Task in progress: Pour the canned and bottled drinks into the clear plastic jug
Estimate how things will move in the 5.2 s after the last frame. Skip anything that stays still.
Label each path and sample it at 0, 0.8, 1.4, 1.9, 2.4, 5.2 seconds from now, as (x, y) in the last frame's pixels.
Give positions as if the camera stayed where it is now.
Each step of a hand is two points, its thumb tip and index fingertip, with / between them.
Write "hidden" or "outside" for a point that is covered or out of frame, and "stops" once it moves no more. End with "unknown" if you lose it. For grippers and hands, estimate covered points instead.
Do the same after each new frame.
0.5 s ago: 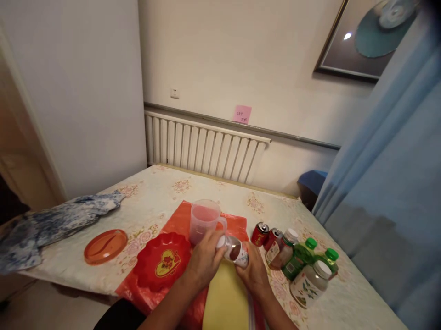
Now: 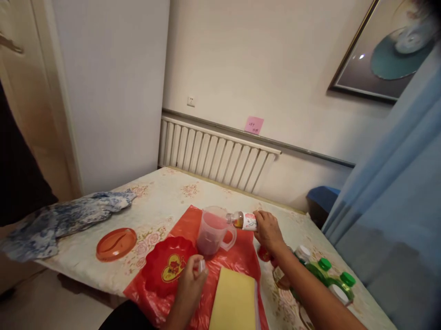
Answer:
small clear bottle with pink-white label: (245, 221) (236, 212) (236, 213) (238, 244) (230, 261) (194, 201)
white bottle cap: (201, 266) (206, 272) (207, 258) (213, 239) (216, 251) (197, 189)
left hand: (206, 267)/(204, 260) (212, 275)/(209, 269) (210, 262)/(209, 252) (216, 244)/(215, 232) (215, 258)/(219, 248) unknown
right hand: (259, 228)/(253, 215) (244, 203)/(237, 201) (250, 209)/(241, 204) (247, 254)/(242, 239) (242, 278)/(235, 256) (322, 313)/(342, 321)

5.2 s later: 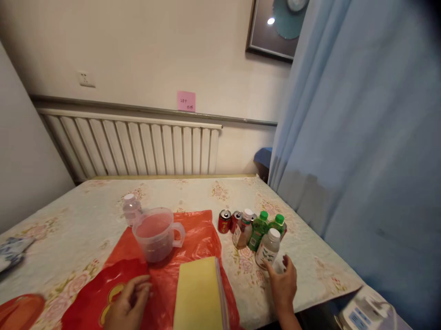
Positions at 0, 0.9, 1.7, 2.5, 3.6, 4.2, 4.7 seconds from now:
small clear bottle with white leaf-print label: (268, 250) (212, 276) (187, 212) (171, 201) hidden (179, 264) (168, 289)
white bottle cap: (274, 235) (207, 269) (159, 306) (157, 302) (151, 247) (161, 262) (154, 275)
right hand: (266, 260)/(281, 255) (214, 284)/(214, 262) (193, 209)/(184, 203) (160, 207)/(153, 210) unknown

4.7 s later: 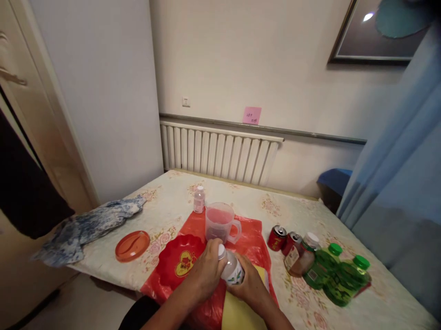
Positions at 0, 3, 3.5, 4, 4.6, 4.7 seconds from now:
small clear bottle with white leaf-print label: (231, 267) (194, 207) stops
green tea bottle: (346, 281) (346, 281) (348, 273) (340, 291) (274, 292) (266, 284)
white bottle cap: (220, 250) (194, 193) stops
green bottle cap: (361, 262) (361, 262) (359, 255) (349, 271) (262, 282) (253, 275)
right hand: (230, 282)/(228, 256) (328, 301)/(335, 298) (335, 277)/(348, 279) (326, 296)/(335, 294) (279, 305)/(270, 279) (275, 296)/(265, 274)

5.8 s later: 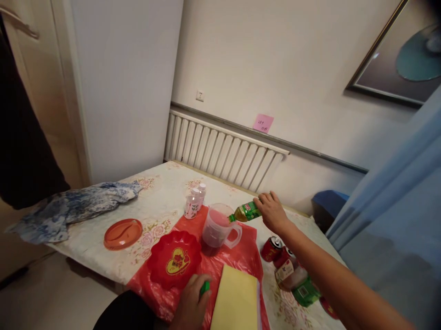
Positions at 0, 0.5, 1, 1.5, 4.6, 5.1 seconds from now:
green tea bottle: (247, 212) (245, 208) (244, 208) (244, 219) (187, 210) (186, 210)
green bottle cap: (205, 287) (205, 289) (205, 288) (208, 262) (191, 194) (191, 194)
left hand: (208, 290)/(214, 282) (207, 293)/(214, 285) (206, 293)/(210, 277) (207, 267)/(211, 259) (197, 211)/(196, 204) (224, 293)/(228, 284)
right hand: (263, 207)/(254, 201) (251, 201)/(245, 198) (250, 201)/(244, 199) (258, 225)/(253, 216) (274, 304)/(273, 294) (291, 277)/(297, 276)

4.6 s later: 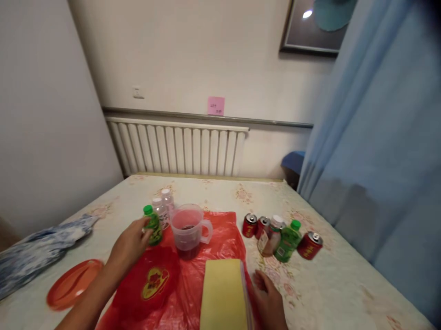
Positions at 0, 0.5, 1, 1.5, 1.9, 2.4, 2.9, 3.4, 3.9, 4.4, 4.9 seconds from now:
clear iced tea bottle with green neck band: (270, 237) (268, 236) (263, 239) (257, 242) (240, 264) (232, 246) (227, 207) (219, 199) (215, 199) (227, 213) (227, 263)
white bottle cap: (277, 220) (277, 218) (267, 220) (257, 222) (222, 253) (181, 262) (169, 304) (165, 304) (165, 303) (164, 293) (186, 267)
left hand: (152, 229)/(153, 220) (200, 300)/(206, 287) (200, 301)/(209, 287) (209, 295)/(214, 281) (221, 261)/(224, 242) (190, 257)/(191, 258) (185, 291)/(184, 298) (181, 292)/(181, 298) (179, 290)/(180, 295) (177, 282)/(179, 283) (191, 270)/(195, 255)
right hand: (254, 283)/(254, 272) (267, 249)/(274, 244) unknown

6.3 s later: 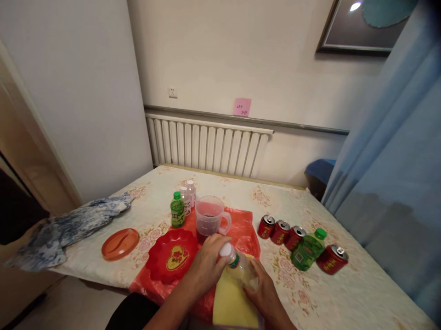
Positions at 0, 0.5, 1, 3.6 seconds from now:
clear iced tea bottle with green neck band: (243, 270) (240, 268) (239, 270) (199, 194)
white bottle cap: (226, 250) (230, 248) (230, 250) (198, 184)
right hand: (247, 284)/(246, 259) (246, 287)/(245, 261) (248, 289)/(244, 263) (249, 244)/(249, 237)

